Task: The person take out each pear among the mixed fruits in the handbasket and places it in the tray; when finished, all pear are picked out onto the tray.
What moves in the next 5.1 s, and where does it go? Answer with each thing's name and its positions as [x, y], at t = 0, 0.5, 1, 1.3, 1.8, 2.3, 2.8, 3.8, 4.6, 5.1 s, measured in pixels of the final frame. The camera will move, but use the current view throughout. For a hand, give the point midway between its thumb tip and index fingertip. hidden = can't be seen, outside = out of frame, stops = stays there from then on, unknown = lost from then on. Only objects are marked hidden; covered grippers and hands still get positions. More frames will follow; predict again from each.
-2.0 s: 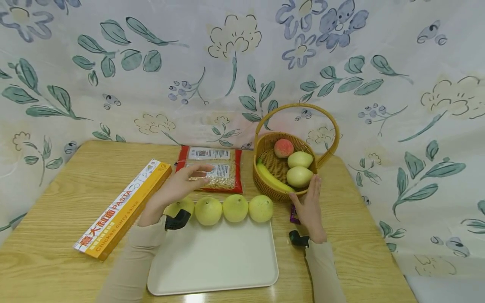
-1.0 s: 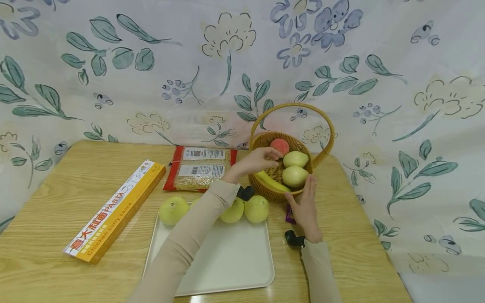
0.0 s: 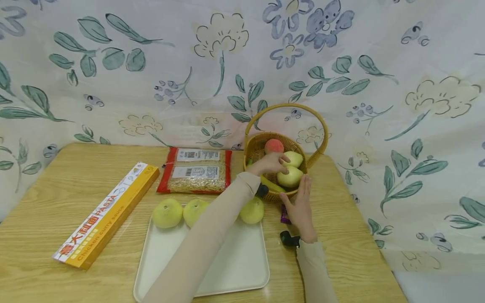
round yellow-green pear: [290, 177] [290, 177] [290, 179] [290, 179] [288, 169] [288, 167] [286, 169] [271, 194] [254, 226] [253, 232]
left hand: [285, 167] [293, 171] [293, 176] [291, 177] [290, 167] [290, 164] [287, 165] [270, 190] [254, 224] [253, 231]

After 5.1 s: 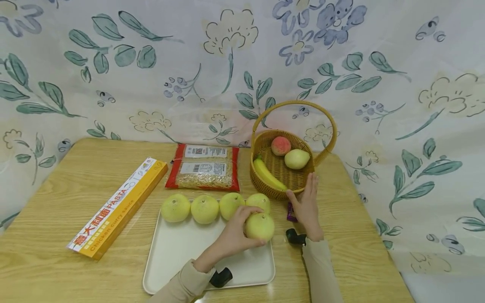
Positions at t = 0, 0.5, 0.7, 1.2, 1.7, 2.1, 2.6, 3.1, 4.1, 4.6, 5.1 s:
left hand: [259, 228] [260, 234] [260, 234] [259, 233] [258, 223] [267, 206] [284, 176] [291, 157] [296, 155] stops

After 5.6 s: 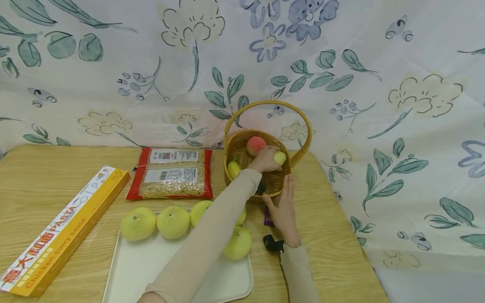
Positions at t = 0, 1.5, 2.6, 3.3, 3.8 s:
pale yellow-green pear: [275, 158] [273, 162] [245, 186] [217, 212] [207, 231]
left hand: [276, 159] [273, 161] [246, 184] [219, 207] [209, 227]

